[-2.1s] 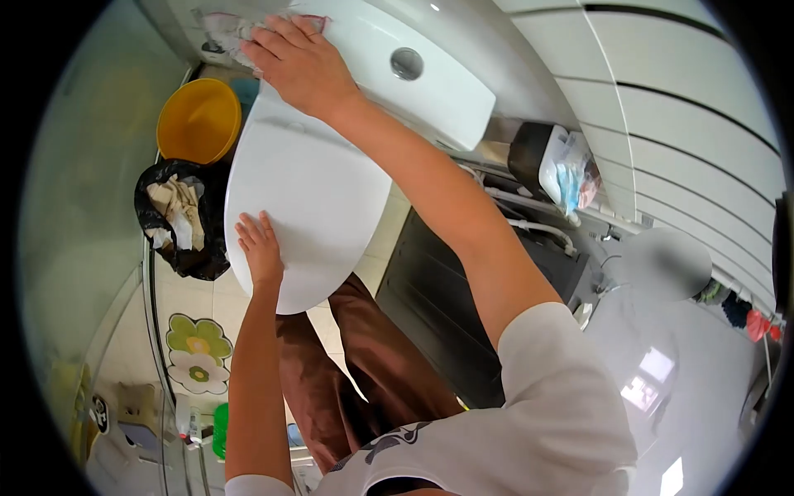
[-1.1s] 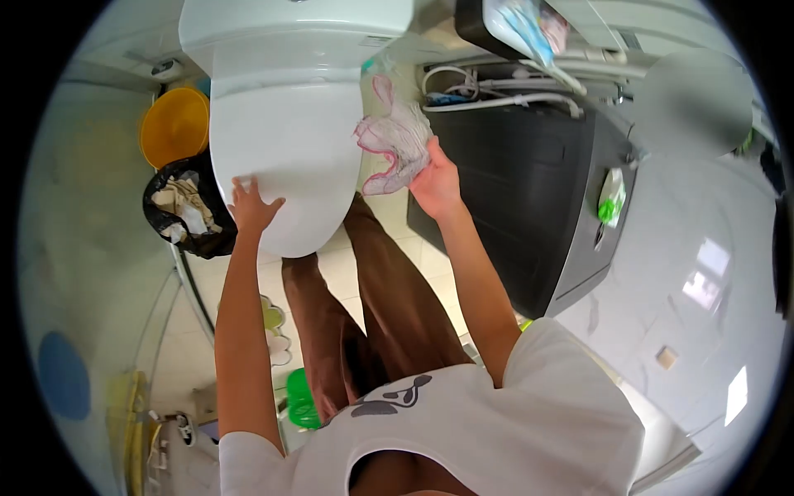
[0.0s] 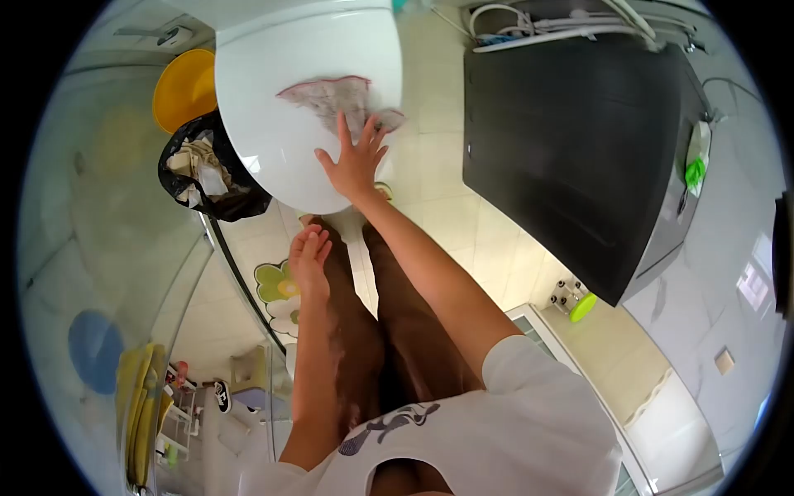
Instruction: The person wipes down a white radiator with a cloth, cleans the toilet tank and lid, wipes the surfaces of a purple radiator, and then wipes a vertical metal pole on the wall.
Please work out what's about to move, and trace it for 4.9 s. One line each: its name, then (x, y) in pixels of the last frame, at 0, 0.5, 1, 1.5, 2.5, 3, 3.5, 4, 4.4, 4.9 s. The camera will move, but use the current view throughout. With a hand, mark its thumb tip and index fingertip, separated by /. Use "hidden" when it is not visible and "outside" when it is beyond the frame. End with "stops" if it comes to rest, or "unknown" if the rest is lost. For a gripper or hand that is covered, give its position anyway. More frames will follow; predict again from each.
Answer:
gray cloth with pink trim: (340, 102) (233, 123) (232, 142) (357, 87) (447, 253) (519, 321) (520, 385) (514, 432) (496, 448) (485, 446)
left hand: (309, 234)/(311, 227) (269, 242)/(274, 235) (264, 245)/(270, 239) (264, 239)/(272, 234) (636, 407)/(611, 409) (641, 484)/(634, 480) outside outside outside outside
right hand: (319, 152)/(340, 117) (256, 143)/(239, 138) (258, 142)/(239, 145) (340, 127)/(343, 109) (449, 257)/(445, 254) (518, 331)/(511, 328) (521, 390)/(517, 383) (515, 438)/(512, 429) (496, 455)/(496, 445) (485, 450)/(482, 445)

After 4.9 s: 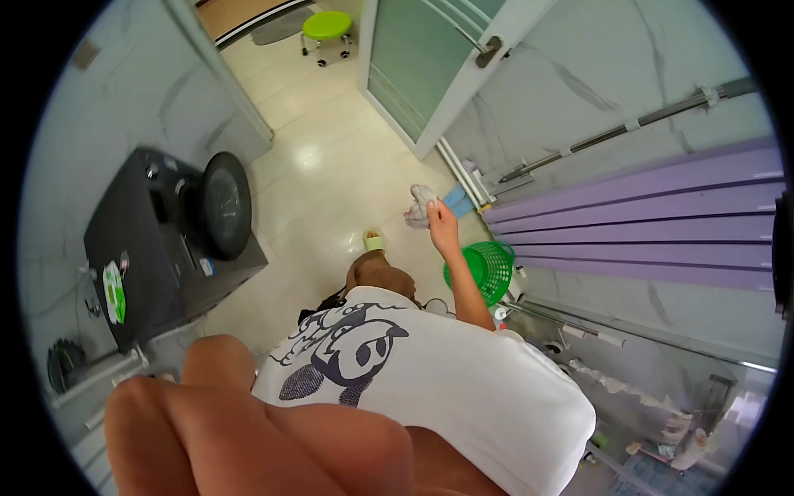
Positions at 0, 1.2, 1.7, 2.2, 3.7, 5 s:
gray cloth with pink trim: (421, 206) (363, 50) (444, 63) (671, 205) (740, 181) hidden

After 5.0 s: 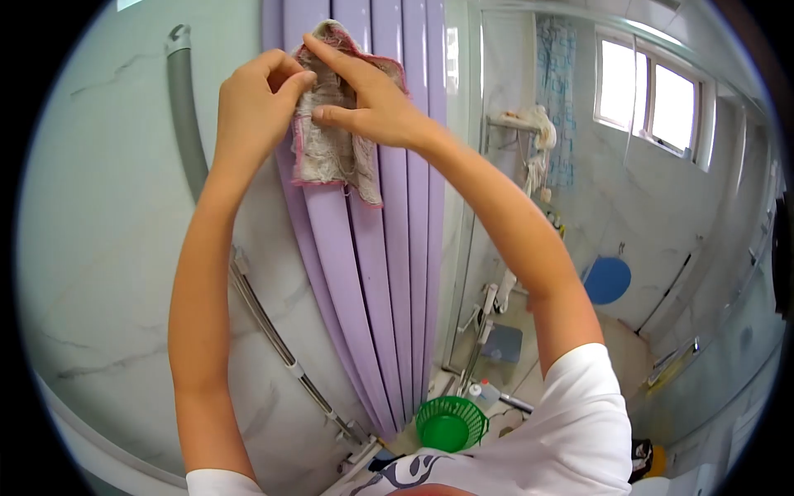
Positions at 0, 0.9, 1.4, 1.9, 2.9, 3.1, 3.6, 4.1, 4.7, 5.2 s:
gray cloth with pink trim: (337, 130) (357, 176) (302, 72) outside outside (346, 5) (378, 68) (371, 7) outside (417, 100)
left hand: (306, 72)/(293, 72) (289, 96)/(293, 110) (256, 143)/(255, 136) (257, 162)/(265, 152) (317, 87)/(282, 56) (310, 84)/(282, 57) (332, 91)/(282, 59) stops
right hand: (315, 117)/(315, 41) (377, 130)/(367, 112) (281, 68)/(293, 19) outside outside (338, 12)/outside (360, 75)/(374, 35) outside outside (407, 104)/(418, 67)

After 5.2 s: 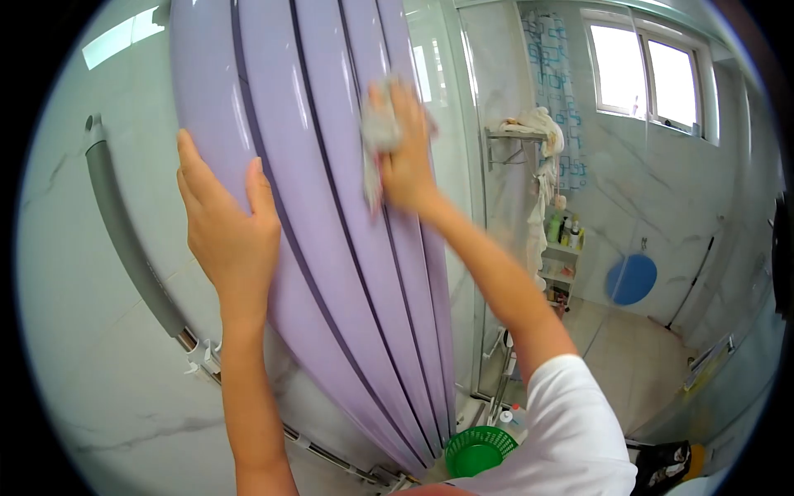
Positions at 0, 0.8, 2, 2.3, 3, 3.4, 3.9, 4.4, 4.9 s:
gray cloth with pink trim: (383, 134) hidden (435, 289) (447, 365) (428, 341) (396, 284) (406, 347) (333, 202) (398, 404)

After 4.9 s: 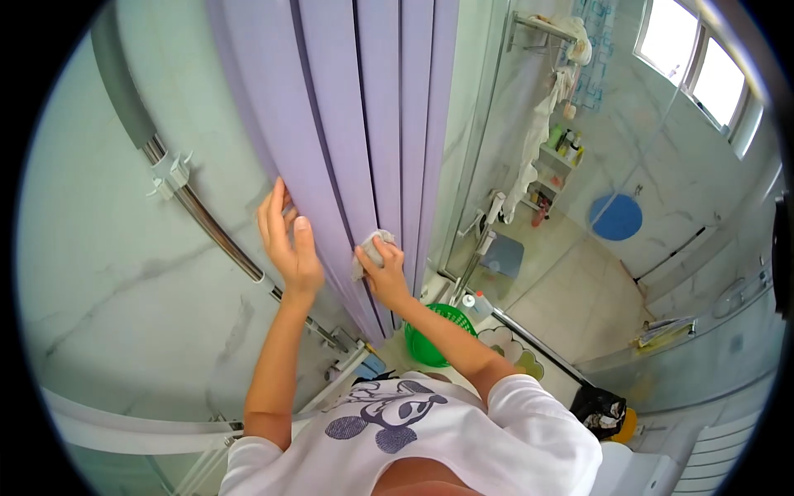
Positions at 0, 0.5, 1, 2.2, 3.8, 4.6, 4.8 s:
gray cloth with pink trim: (372, 249) (235, 90) (356, 286) (355, 256) (407, 189) (425, 181) (424, 153)
left hand: (297, 215)/(280, 179) (271, 262)/(277, 235) (277, 303)/(283, 285) (304, 292)/(307, 287) (344, 264)/(314, 256) (351, 320)/(352, 320) (388, 288)/(393, 280)
right hand: (369, 262)/(356, 242) (243, 49)/(238, 3) (351, 301)/(337, 291) (311, 278)/(349, 241) (383, 195)/(416, 177) (401, 187)/(431, 171) (398, 166)/(431, 144)

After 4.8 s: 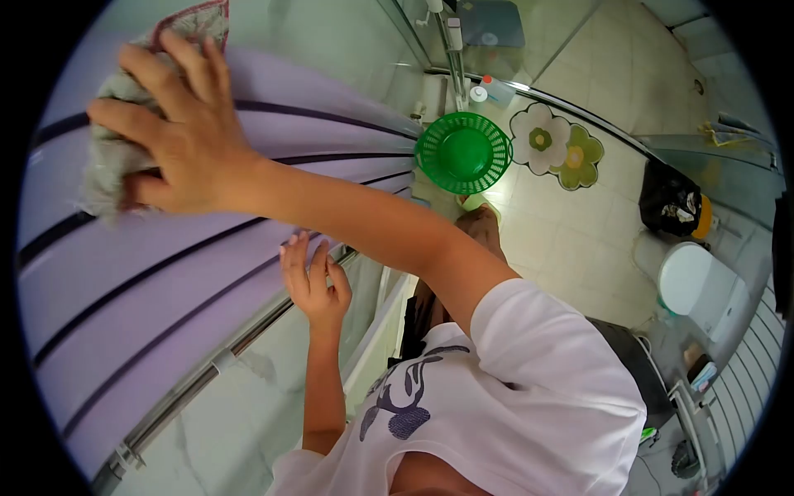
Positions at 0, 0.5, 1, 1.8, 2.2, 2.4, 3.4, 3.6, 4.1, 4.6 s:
gray cloth with pink trim: (143, 112) (401, 127) (302, 179) (296, 246) (395, 186) (390, 196) (409, 193) (410, 185) (401, 180) (434, 180)
green plastic laundry basket: (463, 153) (463, 153) (463, 153) (463, 153) (463, 153) (463, 153) (463, 153) (463, 153) (463, 153) (481, 152)
left hand: (324, 258)/(323, 243) (353, 228)/(354, 209) (358, 260)/(355, 245) (325, 289)/(323, 278) (342, 273)/(340, 261) (342, 272)/(339, 261) (367, 220)/(351, 228) (367, 223)/(346, 230) stops
right hand: (143, 178)/(119, 110) (395, 116)/(392, 117) (295, 203)/(302, 151) (289, 269)/(297, 223) (392, 179)/(396, 181) (372, 195)/(380, 192) (406, 185)/(404, 188) (410, 177)/(405, 181) (393, 176)/(401, 173) (435, 170)/(431, 174)

